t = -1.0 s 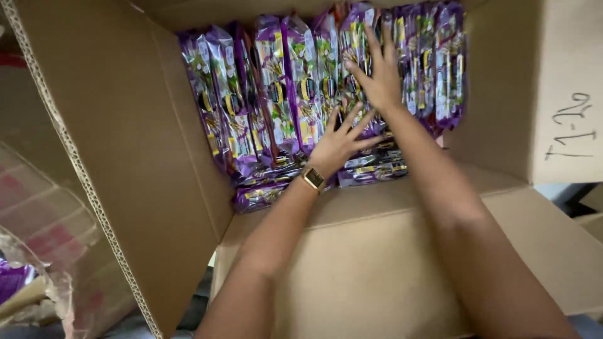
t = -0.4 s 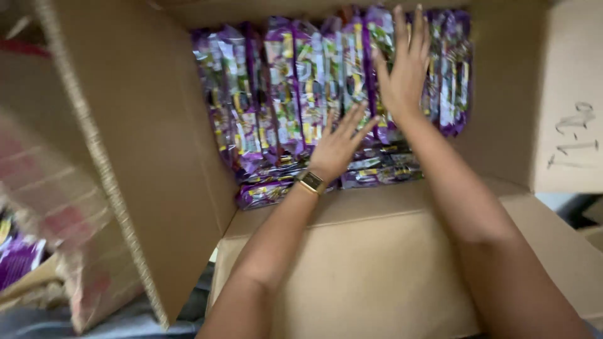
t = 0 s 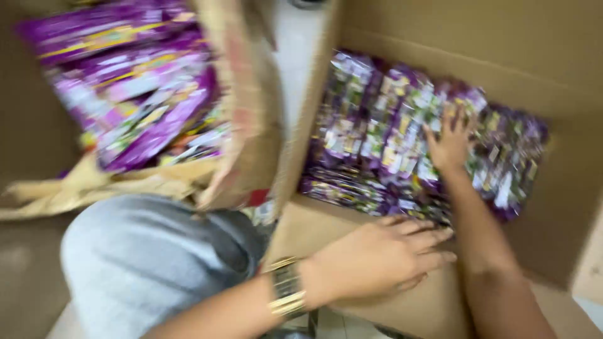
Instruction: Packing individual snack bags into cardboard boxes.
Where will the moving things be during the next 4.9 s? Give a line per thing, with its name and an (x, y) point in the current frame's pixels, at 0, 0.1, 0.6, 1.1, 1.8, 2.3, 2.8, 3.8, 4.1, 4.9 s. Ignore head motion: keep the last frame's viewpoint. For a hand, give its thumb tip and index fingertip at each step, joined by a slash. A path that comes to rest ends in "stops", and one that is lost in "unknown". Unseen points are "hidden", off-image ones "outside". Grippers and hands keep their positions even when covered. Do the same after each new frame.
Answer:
bunch of purple snack bags: (158, 118) (158, 118) (118, 125) (204, 65) (239, 168) (474, 191) (497, 153) (491, 125) (491, 125) hidden
bunch of purple and yellow snack bags: hidden hidden hidden hidden (158, 67) (158, 67) (158, 67) (158, 67) (158, 67) (199, 43)
left hand: (406, 256)/(425, 239) (316, 220)/(325, 208) (119, 155)/(107, 137) (136, 83)/(117, 54) (218, 181)/(204, 146) (406, 190)/(402, 176) (439, 193)/(433, 179) (478, 191)/(495, 161) (462, 267)/(479, 238) (184, 65)/(164, 39)
right hand: (423, 117)/(446, 92) (419, 109)/(438, 85) (129, 128)/(73, 86) (180, 32)/outside (269, 130)/(296, 77) (479, 180)/(553, 138) (482, 160)/(526, 131) (479, 121)/(499, 96) (472, 104)/(497, 78) (372, 125)/(365, 119)

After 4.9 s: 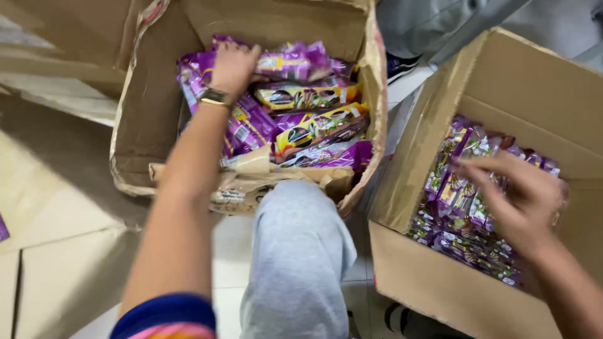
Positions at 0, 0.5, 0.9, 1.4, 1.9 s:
bunch of purple and yellow snack bags: (271, 63) (196, 91) (197, 129) (361, 170) (439, 213)
left hand: (261, 78)/(252, 52) (156, 88)/(168, 65) (154, 128)/(208, 113) (331, 172)/(351, 169) (431, 216)/(432, 196)
right hand: (469, 167)/(463, 161) (281, 128)/(282, 87) (303, 74)/(295, 64) (406, 173)/(424, 149) (455, 282)/(503, 226)

